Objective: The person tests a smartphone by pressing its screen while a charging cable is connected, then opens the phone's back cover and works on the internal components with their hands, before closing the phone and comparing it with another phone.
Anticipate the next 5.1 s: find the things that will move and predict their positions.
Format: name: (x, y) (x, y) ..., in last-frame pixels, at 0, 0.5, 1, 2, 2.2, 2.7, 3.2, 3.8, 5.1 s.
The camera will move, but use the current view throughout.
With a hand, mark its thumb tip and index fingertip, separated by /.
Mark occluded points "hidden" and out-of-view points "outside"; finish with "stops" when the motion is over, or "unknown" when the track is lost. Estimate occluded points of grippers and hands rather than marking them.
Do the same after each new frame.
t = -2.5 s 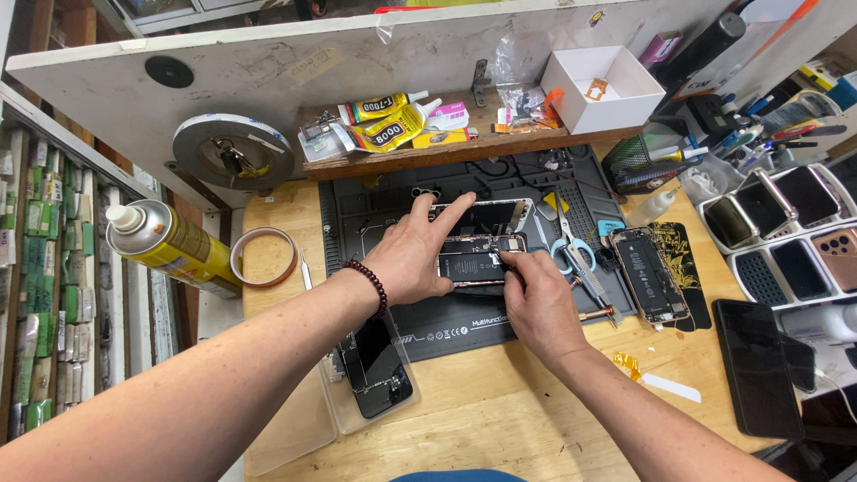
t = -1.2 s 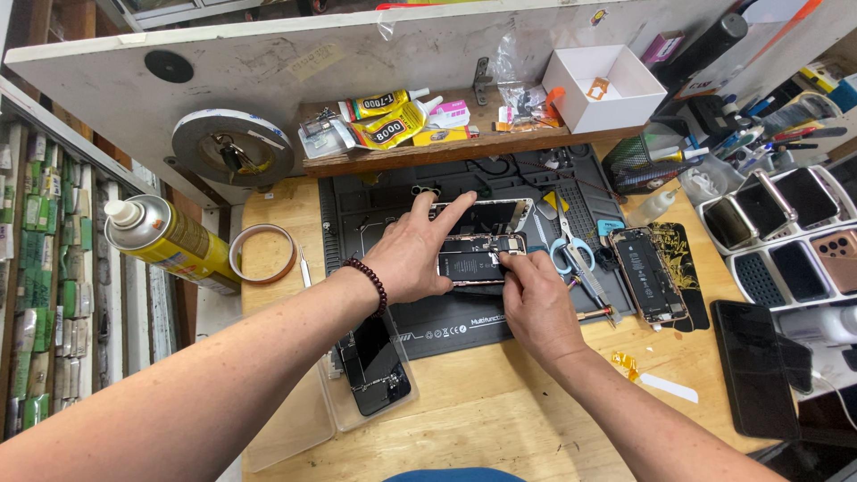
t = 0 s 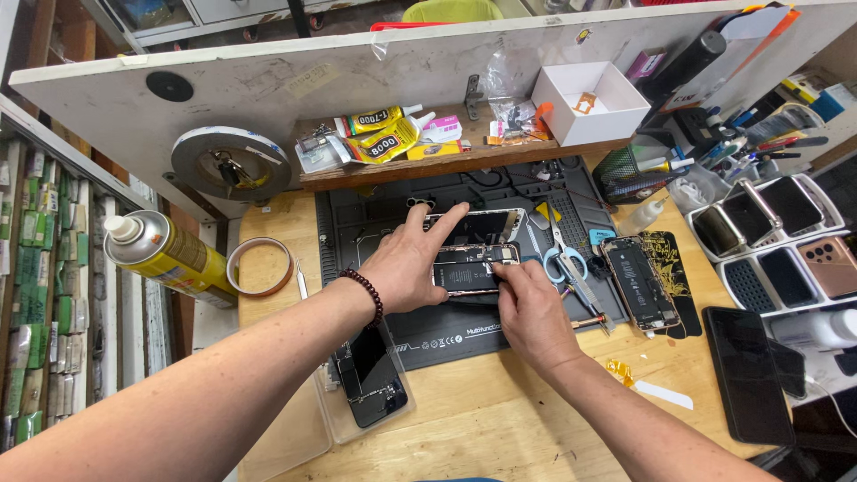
white iPhone with rose-gold back: (471, 262) (472, 262) (474, 263) (469, 263) (456, 271) (457, 249) (475, 233) (448, 250) (450, 249)
left hand: (441, 299)/(465, 203) (442, 300)/(465, 203) (456, 272)/(461, 211) (449, 283)/(454, 262) (442, 301)/(453, 265) (398, 253)/(453, 261) (427, 187)/(511, 201) (391, 200)/(484, 219) (405, 194)/(494, 232)
right hand: (501, 286)/(496, 269) (503, 285)/(498, 270) (550, 268)/(554, 246) (521, 256)/(518, 232) (477, 297)/(460, 247) (461, 279)/(481, 237) (512, 211)/(505, 180) (485, 229)/(477, 200) (496, 228)/(478, 205)

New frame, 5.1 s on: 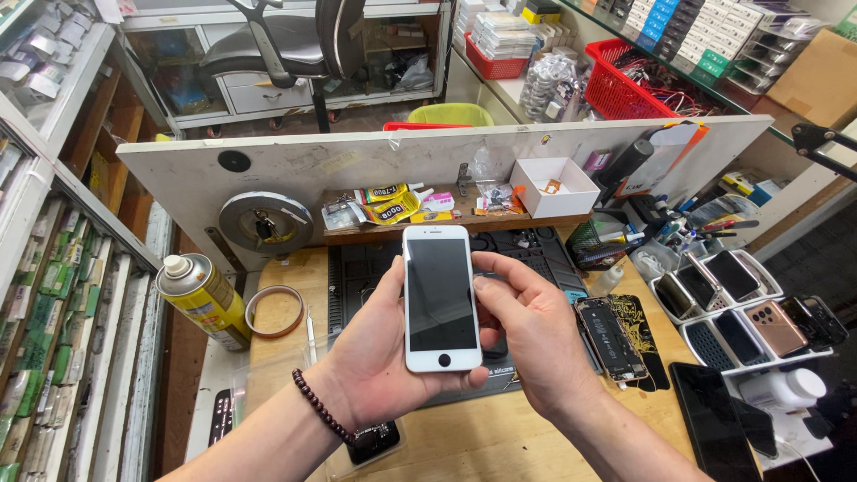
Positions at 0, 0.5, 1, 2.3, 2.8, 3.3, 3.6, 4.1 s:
right hand: (480, 282)/(466, 264) (473, 290)/(464, 261) (469, 289)/(460, 261) (472, 294)/(463, 267) (471, 280)/(464, 258) (469, 290)/(461, 262) stops

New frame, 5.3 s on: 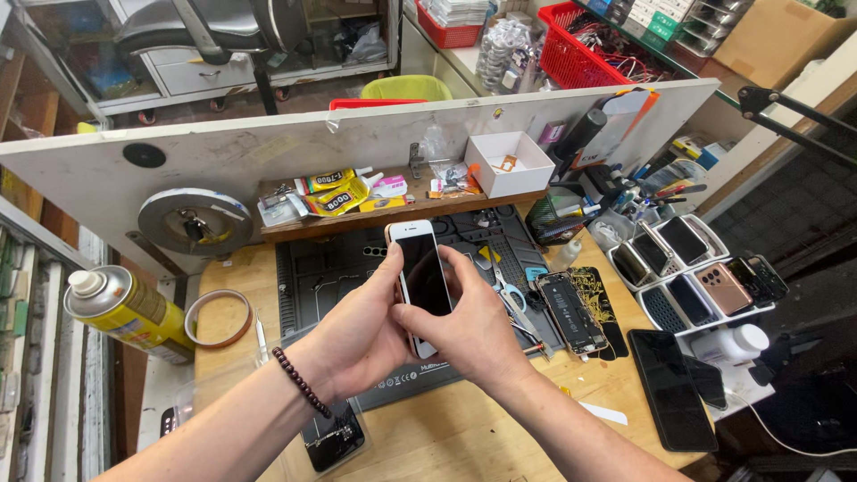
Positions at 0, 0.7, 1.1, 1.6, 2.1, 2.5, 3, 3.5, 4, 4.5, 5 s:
white iPhone with rose-gold back: (422, 284) (458, 283) (493, 314) (516, 313) (620, 286) (644, 282) (630, 280) (604, 242) (599, 228) (581, 212) (591, 220)
left hand: (391, 246)/(447, 263) (429, 242)/(480, 272) (467, 257)/(525, 312) (491, 249)/(552, 301) (579, 234)/(651, 269) (607, 235)/(669, 268) (591, 233)/(653, 262) (568, 214)/(628, 224) (553, 208)/(634, 208) (534, 184)/(595, 189) (550, 181)/(610, 201)
right hand: (402, 314)/(437, 255) (429, 302)/(474, 263) (491, 331)/(510, 293) (557, 311)/(532, 295) (695, 380)/(702, 380) (657, 387)/(653, 377) (653, 389)/(648, 375) (680, 318)/(673, 317) (668, 277)/(648, 268) (634, 270)/(622, 275) (643, 252)/(633, 241)

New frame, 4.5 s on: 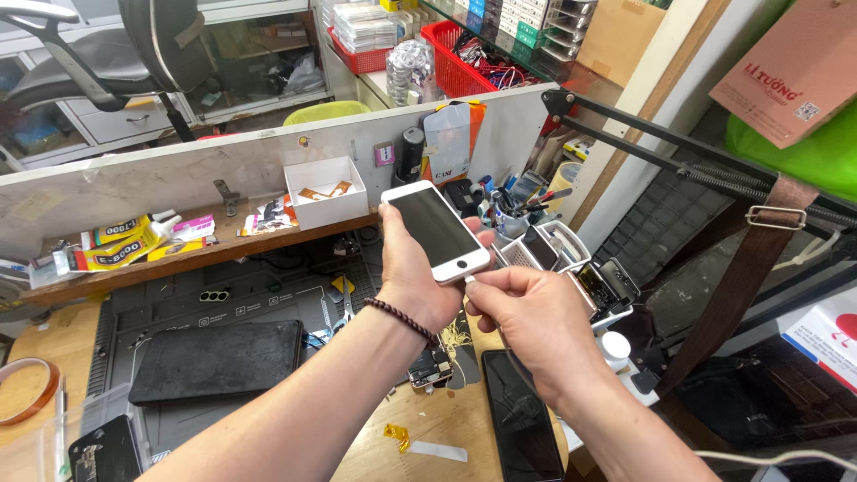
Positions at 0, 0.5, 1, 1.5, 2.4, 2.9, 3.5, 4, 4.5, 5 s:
white iPhone with rose-gold back: (435, 230) (431, 239) (432, 266) (428, 279) (421, 287) (422, 285) stops
white charging cable: (723, 457) (555, 391) (464, 404) (444, 424) (461, 422) (464, 423) (481, 414) (483, 416) (485, 413) (475, 411)
left hand: (378, 206)/(451, 205) (379, 203)/(450, 217) (400, 225)/(464, 243) (379, 241)/(424, 246) (423, 284)/(423, 272) (431, 297)/(432, 276) (420, 298)/(433, 276) (424, 294)/(432, 276) (422, 290)/(439, 279) (393, 264)/(425, 267)
right hand: (473, 288)/(466, 293) (476, 269)/(479, 256) (432, 284)/(432, 232) (471, 247)/(444, 233) (448, 266)/(426, 244) (446, 264)/(429, 248) (412, 309)/(441, 238) (416, 305)/(444, 238) (421, 308)/(443, 240) (460, 263)/(460, 242)

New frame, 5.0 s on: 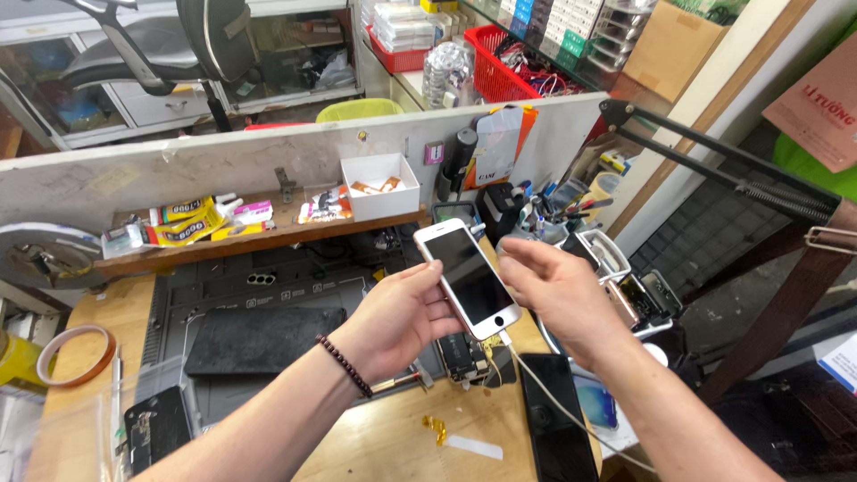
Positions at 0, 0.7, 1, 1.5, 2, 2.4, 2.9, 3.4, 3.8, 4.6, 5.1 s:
white iPhone with rose-gold back: (466, 278) (463, 263) (462, 264) (465, 263) (471, 280) (490, 276) (485, 270) (481, 273) (481, 273) (497, 278) (494, 279)
white charging cable: (557, 403) (558, 389) (556, 391) (564, 403) (566, 403) (591, 397) (590, 396) (595, 404) (595, 402) (595, 384) (593, 385)
left hand: (435, 261)/(466, 267) (429, 246)/(463, 252) (428, 250)/(462, 257) (434, 254)/(464, 258) (468, 270)/(440, 213) (447, 238)/(453, 225) (452, 232)/(456, 211) (441, 231)/(454, 215) (436, 223)/(454, 215) (432, 242)/(448, 232) (436, 245)/(442, 237)
right hand: (502, 265)/(499, 244) (509, 281)/(493, 271) (507, 281)/(492, 269) (458, 309)/(483, 237) (485, 317)/(459, 285) (526, 260)/(459, 282) (504, 265)/(472, 281) (497, 272)/(466, 285) (500, 271)/(467, 285) (537, 254)/(476, 270) (528, 256)/(470, 272)

